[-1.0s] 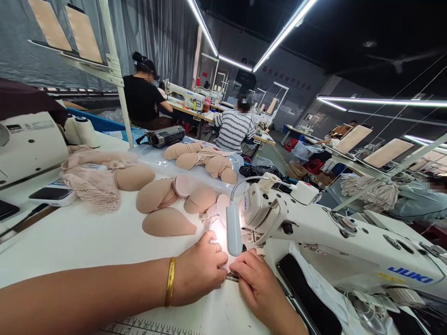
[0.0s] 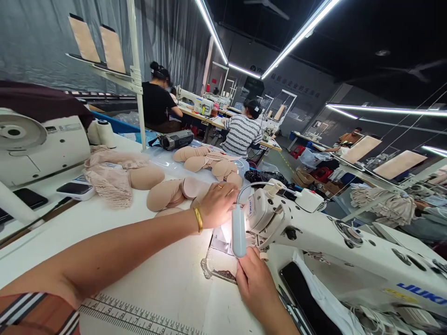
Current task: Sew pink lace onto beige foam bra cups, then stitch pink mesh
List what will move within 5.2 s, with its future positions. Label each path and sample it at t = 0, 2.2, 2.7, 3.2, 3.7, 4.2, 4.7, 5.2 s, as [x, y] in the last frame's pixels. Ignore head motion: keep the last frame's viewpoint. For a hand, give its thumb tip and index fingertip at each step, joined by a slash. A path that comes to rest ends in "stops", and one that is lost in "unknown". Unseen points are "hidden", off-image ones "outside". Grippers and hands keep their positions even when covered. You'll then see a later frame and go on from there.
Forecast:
pink lace bra piece with foam cup: [213, 197] [205, 244] [186, 251] [157, 280] [154, 305] [137, 314] [131, 329] outside
black thread snips: [223, 276] [223, 276] [223, 276] [223, 276] [253, 304] [167, 287] [168, 308] [149, 322]
left hand: [233, 209]/[237, 206] [198, 250]/[201, 253] [159, 269]/[182, 266] [140, 301]/[149, 288] [134, 319]/[157, 294] [131, 331]/[156, 292] [133, 326]/[143, 315] outside/[140, 331]
right hand: [244, 263]/[232, 256] [243, 263]/[232, 258] [240, 265]/[231, 261] [248, 272]/[241, 264] [271, 301]/[264, 295] [169, 294]/[169, 291] [161, 317]/[170, 299] [142, 329]/[153, 327]

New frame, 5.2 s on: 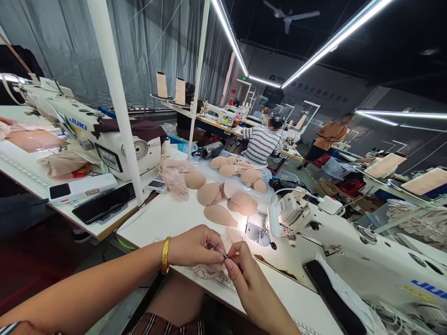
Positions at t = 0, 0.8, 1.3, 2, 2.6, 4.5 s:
pink lace bra piece with foam cup: [215, 268] [216, 274] [217, 278] [219, 277] [225, 266] [239, 231]
black thread snips: [228, 258] [226, 263] [229, 264] [229, 264] [247, 258] [294, 255]
left hand: [225, 262]/[220, 264] [225, 271]/[222, 274] [225, 272]/[223, 275] [224, 273]/[225, 277] [232, 272]/[226, 272] [256, 240]/[258, 244]
right hand: [228, 257]/[228, 262] [226, 263]/[230, 270] [229, 264]/[233, 270] [229, 267]/[233, 270] [246, 259]/[248, 268] [266, 277]/[265, 288]

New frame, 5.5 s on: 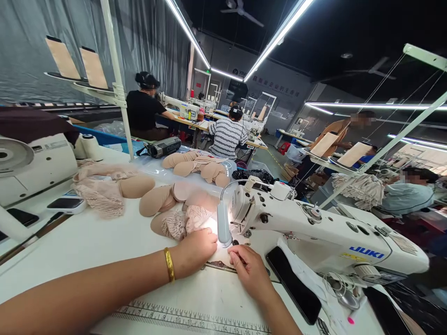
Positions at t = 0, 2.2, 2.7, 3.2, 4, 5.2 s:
pink lace bra piece with foam cup: [192, 223] outside stops
black thread snips: [270, 275] [270, 275] [270, 275] [270, 275] [207, 291] hidden
pink lace and mesh piece: [100, 190] [100, 190] [92, 173] [161, 325] outside [183, 305]
left hand: [211, 252]/[212, 256] outside [71, 152]/[79, 149] outside/[184, 319] outside/[208, 292] outside/[169, 332]

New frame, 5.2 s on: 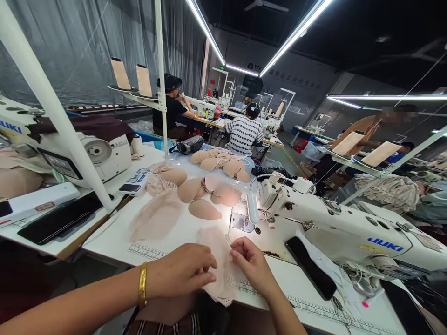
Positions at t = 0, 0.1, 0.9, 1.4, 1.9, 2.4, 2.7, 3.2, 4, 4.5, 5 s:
pink lace and mesh piece: [220, 265] [220, 268] [227, 248] [226, 250] [236, 252] [221, 213] [229, 226] [213, 215] [220, 218] [221, 212] [225, 211]
beige foam bra cup: [204, 210] [204, 210] [208, 212] [213, 202] [218, 269] hidden hidden hidden hidden hidden hidden
left hand: [212, 285]/[214, 279] [212, 259]/[215, 258] [201, 213]/[202, 217] [214, 208]/[211, 215] [237, 255]/[242, 234] [216, 230]/[218, 233] [222, 223]/[220, 225] [226, 231]/[227, 238] [234, 231]/[232, 239] [239, 233]/[234, 232] [239, 224]/[237, 226]
right hand: [232, 250]/[232, 252] [234, 249]/[232, 251] [245, 237]/[244, 231] [248, 237]/[245, 233] [240, 247]/[239, 236] [240, 239]/[231, 237] [237, 242]/[233, 248] [243, 239]/[236, 245] [254, 243]/[244, 240] [254, 239]/[244, 237] [254, 236]/[243, 228]

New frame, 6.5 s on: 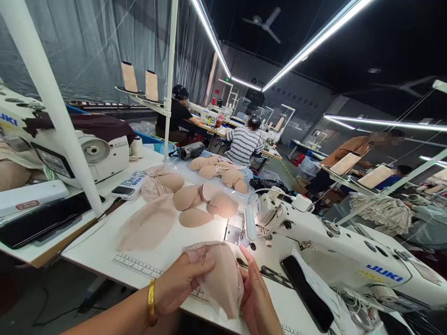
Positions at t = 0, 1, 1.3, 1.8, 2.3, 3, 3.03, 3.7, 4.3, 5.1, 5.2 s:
pink lace and mesh piece: [220, 272] [225, 264] [226, 263] [230, 281] [241, 274] [244, 274] [244, 274] [235, 262] [236, 257] [237, 234] [237, 236]
beige foam bra cup: [225, 277] [229, 268] [230, 266] hidden hidden hidden hidden hidden hidden hidden hidden
left hand: [219, 261]/[226, 250] [229, 245]/[232, 245] [234, 245]/[237, 244] [221, 278]/[219, 281] [225, 273]/[225, 272] [229, 278]/[231, 274] [228, 278]/[230, 274] [234, 251]/[229, 249] [227, 241]/[229, 242] [233, 247]/[231, 240] [235, 254]/[230, 242]
right hand: [250, 258]/[241, 244] [240, 267]/[249, 249] [239, 268]/[250, 249] [246, 251]/[238, 259] [252, 252]/[241, 252] [254, 250]/[243, 250] [254, 250]/[243, 250] [256, 253]/[252, 262] [261, 248]/[250, 241] [244, 255]/[240, 249] [248, 249]/[243, 253]

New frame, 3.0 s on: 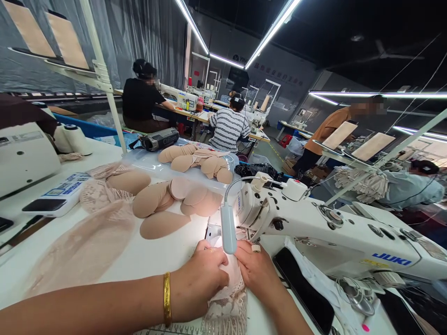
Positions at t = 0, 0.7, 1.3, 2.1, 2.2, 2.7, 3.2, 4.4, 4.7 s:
pink lace and mesh piece: [229, 290] [216, 279] [217, 271] [217, 240] [218, 243] [225, 255] [223, 252] [225, 256] [225, 256]
left hand: [209, 300]/[210, 295] [214, 264]/[206, 265] [206, 250]/[208, 252] [214, 257]/[211, 247] [216, 267]/[210, 250] [205, 259]/[209, 261] [206, 245]/[209, 255] [206, 247]/[209, 253] [207, 246]/[211, 251]
right hand: [241, 255]/[228, 257] [243, 259]/[238, 272] [249, 253]/[235, 246] [226, 268]/[221, 262] [232, 259]/[227, 264] [246, 264]/[246, 273] [234, 254]/[224, 249] [243, 246]/[239, 243] [244, 248]/[239, 245]

